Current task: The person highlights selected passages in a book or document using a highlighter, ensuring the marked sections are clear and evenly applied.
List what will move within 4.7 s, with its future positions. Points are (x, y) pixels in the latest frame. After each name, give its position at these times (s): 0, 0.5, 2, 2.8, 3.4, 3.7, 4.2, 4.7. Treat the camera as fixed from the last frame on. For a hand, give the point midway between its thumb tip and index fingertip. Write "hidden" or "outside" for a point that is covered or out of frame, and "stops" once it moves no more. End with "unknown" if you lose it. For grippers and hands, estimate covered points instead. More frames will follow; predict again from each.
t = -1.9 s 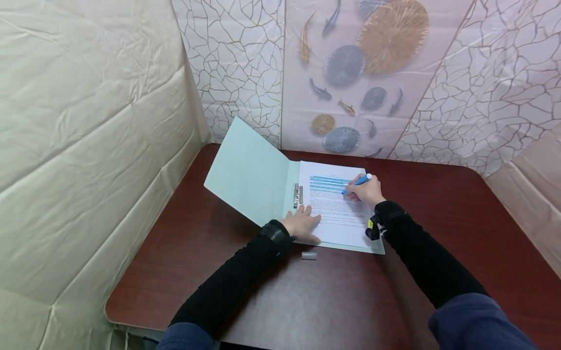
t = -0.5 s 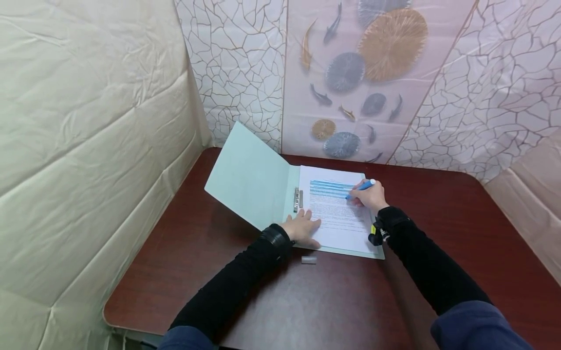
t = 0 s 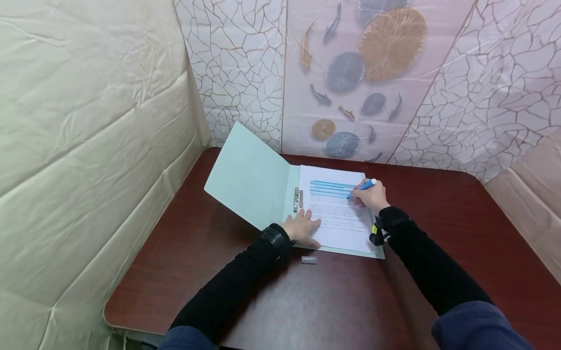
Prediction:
blue highlighter: (364, 188) (366, 187) (369, 188) (373, 187) (375, 188) (373, 187) (340, 181) (331, 187)
right hand: (358, 191) (359, 191) (363, 191) (366, 192) (369, 192) (369, 192) (333, 181) (324, 186)

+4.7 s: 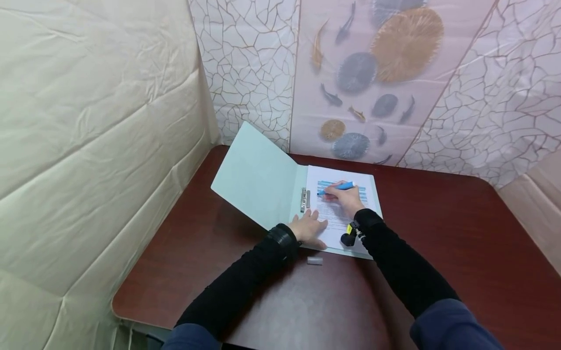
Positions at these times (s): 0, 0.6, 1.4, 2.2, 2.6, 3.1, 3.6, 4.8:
right hand: (332, 187) (331, 188) (329, 189) (333, 189) (334, 189) (337, 189) (339, 190) (344, 191)

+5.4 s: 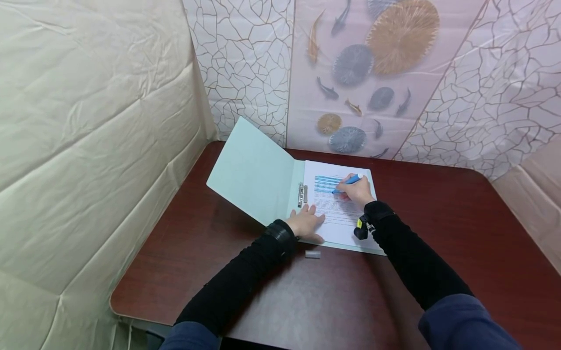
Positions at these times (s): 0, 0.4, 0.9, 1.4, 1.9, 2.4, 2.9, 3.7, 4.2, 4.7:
blue highlighter: (349, 183) (350, 182) (351, 182) (353, 182) (355, 182) (357, 183) (359, 182) (363, 183) stops
right hand: (344, 185) (344, 186) (346, 186) (348, 186) (350, 186) (352, 187) (354, 187) (357, 188) stops

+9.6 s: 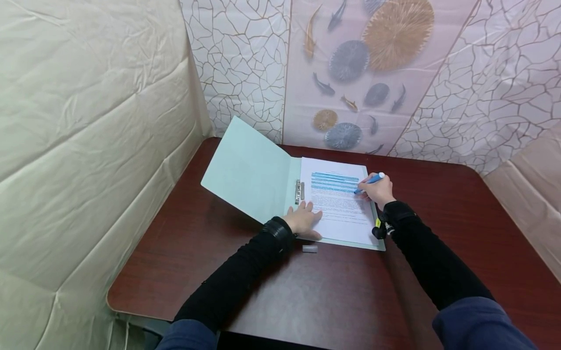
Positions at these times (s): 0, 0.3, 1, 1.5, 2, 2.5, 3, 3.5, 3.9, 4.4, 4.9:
blue highlighter: (372, 181) (372, 181) (374, 181) (374, 181) (376, 181) (377, 182) (378, 183) (395, 179) (408, 179) (414, 181) (412, 182)
white printed page with blue highlights: (337, 200) (337, 200) (337, 200) (337, 200) (337, 200) (337, 200) (337, 200) (338, 202) (340, 195) (341, 191) (334, 182)
right hand: (365, 185) (366, 185) (368, 186) (369, 185) (370, 186) (371, 186) (372, 187) (386, 176) (400, 175) (407, 176) (406, 177)

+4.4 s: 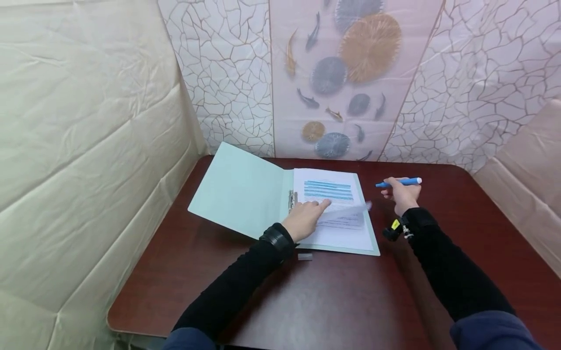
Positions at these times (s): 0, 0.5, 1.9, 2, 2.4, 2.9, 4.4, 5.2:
blue highlighter: (399, 183) (397, 184) (374, 179) (368, 178) (345, 178) (326, 181) (321, 185) (319, 184)
white printed page with blue highlights: (330, 197) (322, 189) (276, 189) (273, 188) stops
left hand: (329, 209) (318, 213) (316, 224) (315, 226) stops
right hand: (392, 179) (391, 179) (366, 175) (359, 174) (337, 176) (321, 179) (316, 184) (314, 186)

